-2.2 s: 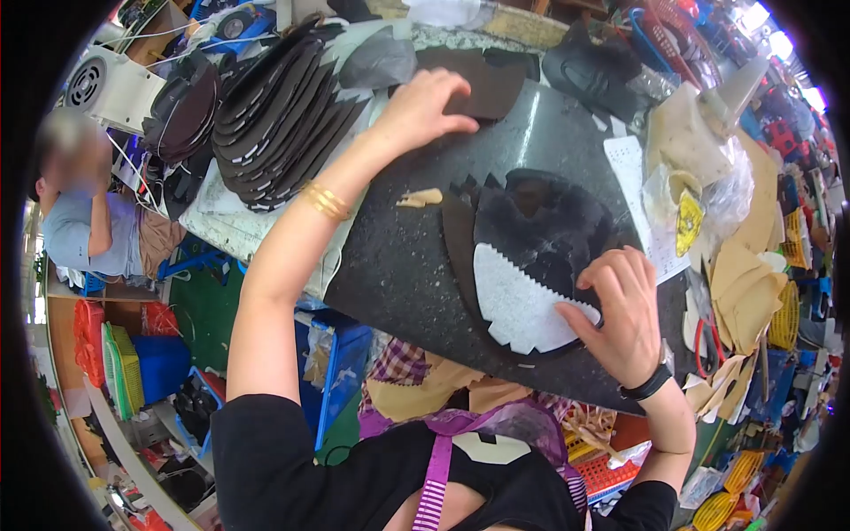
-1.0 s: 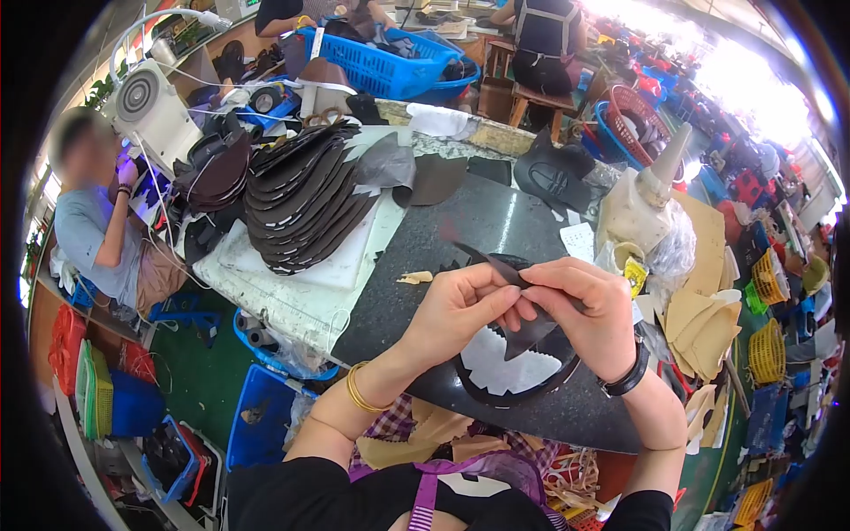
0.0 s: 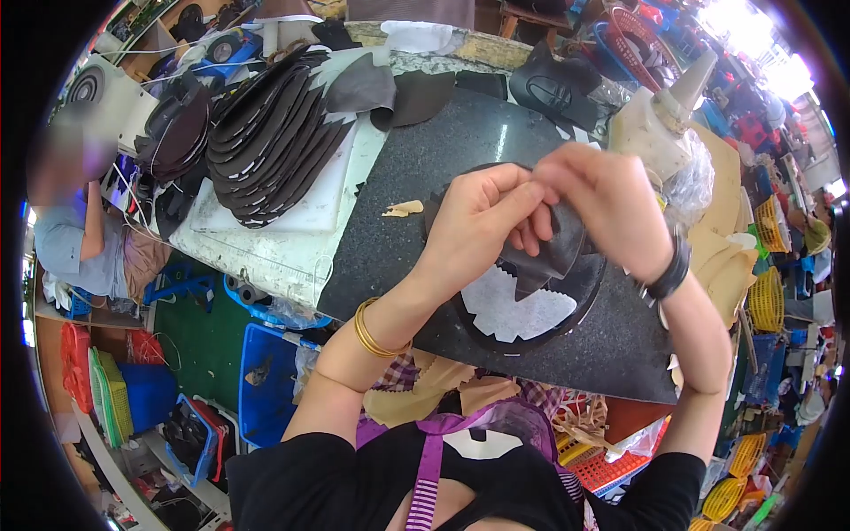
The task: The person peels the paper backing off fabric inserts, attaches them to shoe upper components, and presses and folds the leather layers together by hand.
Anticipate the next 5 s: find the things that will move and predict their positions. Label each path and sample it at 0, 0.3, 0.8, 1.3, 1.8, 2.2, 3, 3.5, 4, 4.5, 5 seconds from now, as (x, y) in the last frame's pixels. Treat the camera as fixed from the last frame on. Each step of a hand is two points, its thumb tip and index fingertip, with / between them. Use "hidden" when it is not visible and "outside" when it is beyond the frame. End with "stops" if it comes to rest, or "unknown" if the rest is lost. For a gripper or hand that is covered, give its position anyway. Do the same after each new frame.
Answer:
dark brown leather piece: (551, 246) (560, 232) (520, 271) (513, 294) (514, 311) (546, 249) (506, 309) (508, 281) (504, 291) (509, 282) (511, 277)
clear plastic film: hidden (569, 239) (419, 359) hidden hidden hidden hidden hidden hidden hidden hidden
left hand: (540, 183)/(552, 204) (559, 210)/(568, 213) (399, 351)/(398, 352) (468, 245)/(543, 258) (495, 254)/(546, 268) (461, 171)/(530, 169) (457, 263)/(458, 257) (478, 215)/(453, 220) (497, 314)/(498, 277) (481, 342)/(505, 327) (486, 336)/(508, 321)
right hand: (549, 172)/(551, 177) (549, 158)/(553, 173) (543, 193)/(544, 182) (524, 370)/(501, 340) (591, 255)/(569, 247) (659, 231)/(624, 223) (564, 308)/(550, 300) (550, 267)/(547, 276) (546, 279)/(546, 284) (573, 281)/(576, 289) (582, 283)/(593, 259)

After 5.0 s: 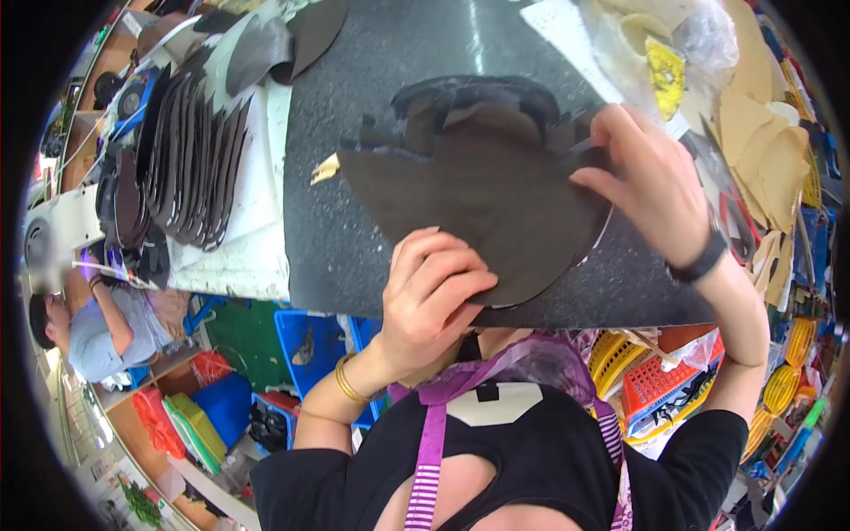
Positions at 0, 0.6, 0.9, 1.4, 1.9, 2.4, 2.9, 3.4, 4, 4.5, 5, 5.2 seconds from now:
dark brown leather piece: (485, 206) (470, 205) (472, 200) (485, 202) (514, 205) (488, 222) stops
black shoe upper: outside outside outside outside outside outside outside outside outside (134, 47) (343, 285) (472, 228)
left hand: (467, 296)/(485, 278) (430, 287)/(438, 273) (430, 327)/(422, 304) (462, 274)/(486, 252) (478, 250)/(477, 198) outside outside unknown
right hand: (585, 196)/(594, 159) (527, 303)/(505, 262) (525, 316)/(489, 281) (532, 168)/(558, 131) (540, 109)/(544, 65) (514, 93)/(521, 70) (492, 80)/(493, 46) outside outside outside (470, 134)/(464, 74) (559, 113)/(561, 59)

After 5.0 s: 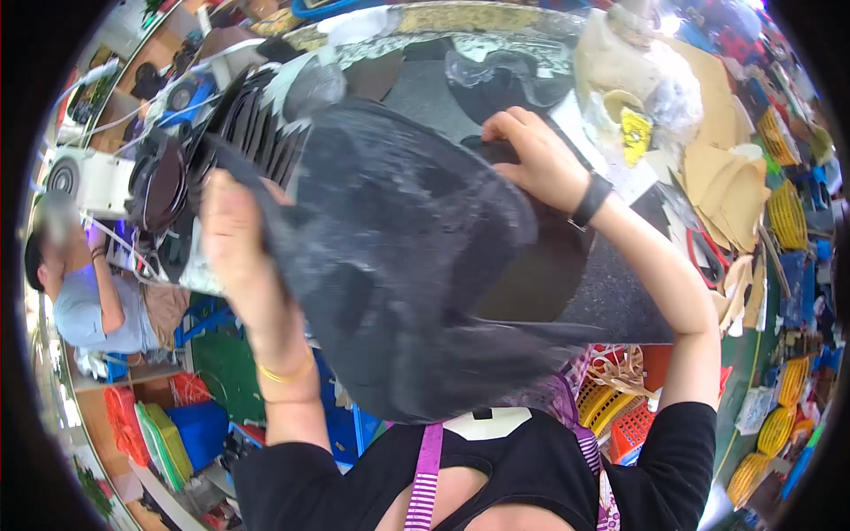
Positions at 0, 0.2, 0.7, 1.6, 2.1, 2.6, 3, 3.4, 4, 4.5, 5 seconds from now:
dark brown leather piece: (373, 77) (373, 77) (373, 77) (373, 77) (373, 77) (373, 77) (374, 75) (376, 74) (377, 72) (466, 144) (465, 237)
black shoe upper: (398, 259) (489, 246) (504, 205) stops
white serrated fabric insert: hidden hidden hidden (552, 231) (495, 355) (497, 280) (501, 257) (494, 261) (489, 273) stops
tan paper backing: hidden hidden hidden hidden (412, 320) (423, 388) stops
left hand: (227, 185)/(254, 177) (378, 219)/(380, 204) (517, 290)/(535, 263) (495, 277)/(504, 295) (341, 263)/(365, 282) (460, 237)/(455, 251) (468, 241)/(462, 218) (466, 245)/(453, 216) (367, 92)/(360, 91) (376, 182)/(436, 221) (422, 182)/(434, 213)
right hand: (489, 179)/(490, 135) (552, 161)/(555, 125) (689, 166)/(701, 171) (566, 231)/(564, 194) (556, 383)/(550, 365) (564, 242)/(574, 239) (554, 246)/(573, 235) (553, 250)/(572, 228) (476, 222)/(465, 202) (466, 140)/(444, 119) (481, 197)/(473, 171)

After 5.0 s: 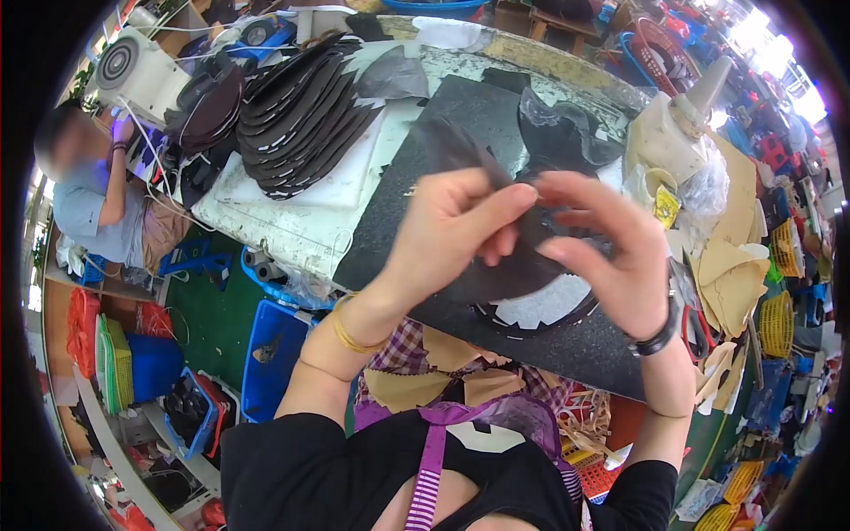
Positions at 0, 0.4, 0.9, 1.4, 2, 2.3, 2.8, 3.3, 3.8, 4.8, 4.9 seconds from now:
dark brown leather piece: (511, 252) (549, 238) (564, 239) (575, 222) (569, 236) (544, 254) (548, 282) (557, 377) (519, 280) (524, 264) (524, 265)
left hand: (520, 187)/(514, 217) (543, 179)/(554, 195) (552, 168)/(561, 188) (567, 168)/(581, 166) (432, 365)/(437, 348) (478, 218)/(565, 243) (506, 220)/(556, 208) (502, 369)/(530, 350) (470, 206)/(463, 219) (536, 319)/(549, 295) (538, 321)/(549, 306)
right hand: (557, 217)/(554, 195) (571, 202)/(553, 159) (571, 170)/(557, 144) (559, 123)/(568, 137) (560, 177)/(562, 170) (549, 317)/(538, 290) (668, 252)/(632, 242) (629, 316)/(631, 294) (598, 259)/(593, 263) stops

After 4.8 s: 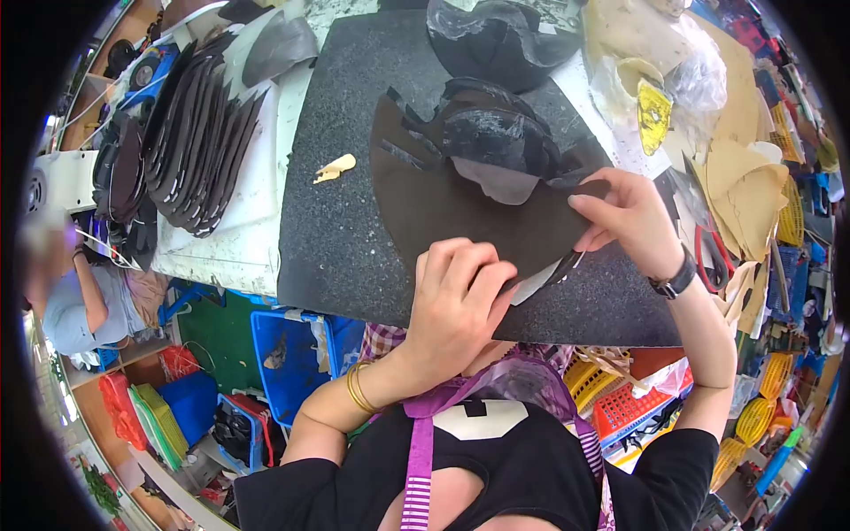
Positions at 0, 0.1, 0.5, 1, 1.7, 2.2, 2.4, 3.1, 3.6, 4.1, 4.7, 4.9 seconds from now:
dark brown leather piece: hidden hidden hidden hidden (436, 212) (436, 212) (436, 212) (446, 178) (441, 162) (431, 143) (458, 176) (466, 182)
dark brown leather piece: (478, 219) (480, 221) (488, 229) (482, 226) (322, 132) (443, 179) (347, 107) (318, 111) stops
left hand: (503, 294)/(510, 269) (506, 297)/(513, 281) (482, 283)/(479, 263) (456, 258)/(447, 219) (264, 106)/(262, 86) (356, 130)/(342, 104) (251, 76)/(239, 35) (434, 272)/(445, 252) (448, 253)/(448, 243) (446, 290)/(450, 271) (445, 239)/(424, 245) (428, 242)/(415, 246)
right hand: (576, 199)/(575, 201) (573, 202)/(575, 205) (542, 271)/(526, 245) (481, 146)/(486, 105) (502, 235)/(484, 206) (502, 265)/(461, 221) (499, 265)/(474, 215) (538, 230)/(532, 208) (474, 239)/(468, 218) (503, 184)/(504, 171) (494, 273)/(474, 232) (508, 273)/(496, 249)

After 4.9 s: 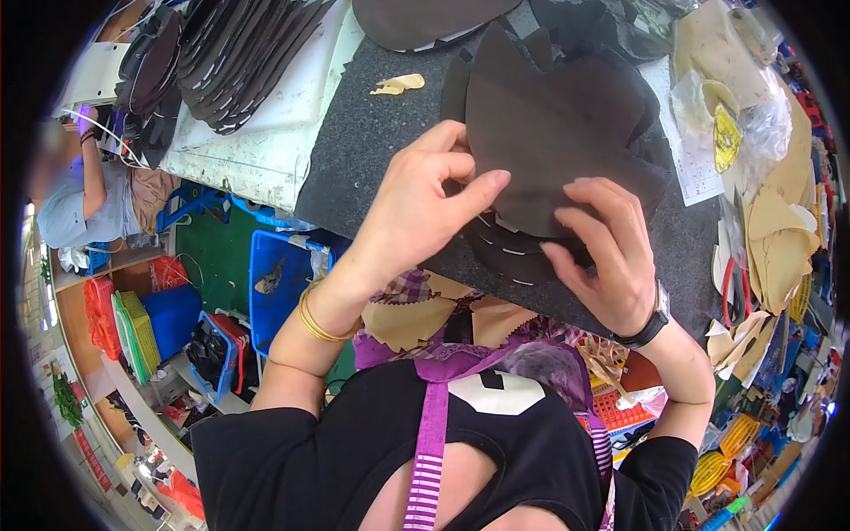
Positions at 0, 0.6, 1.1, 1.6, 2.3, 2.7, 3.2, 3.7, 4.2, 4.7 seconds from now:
dark brown leather piece: (558, 133) (554, 134) (551, 126) (556, 138) (558, 144) (542, 152) (596, 171) (541, 174) (541, 174) hidden
black shoe upper: (604, 24) (604, 24) (604, 24) (604, 24) (604, 24) (604, 24) (604, 24) (604, 24) outside (558, 148)
left hand: (497, 184)/(476, 185) (489, 208)/(457, 202) (485, 212)/(465, 203) (488, 200)/(471, 198) (469, 133)/(481, 113) (495, 208)/(515, 190) (551, 199)/(576, 175) (582, 26)/(584, 19) outside (606, 310)/(629, 251)
right hand: (569, 241)/(570, 210) (571, 250)/(571, 229) (527, 273)/(515, 213) (511, 244)/(512, 222) (515, 275)/(500, 227) (577, 219)/(574, 178) (602, 78)/(601, 93) (609, 145)/(615, 106) (775, 236)/(781, 214) (695, 297)/(698, 286)

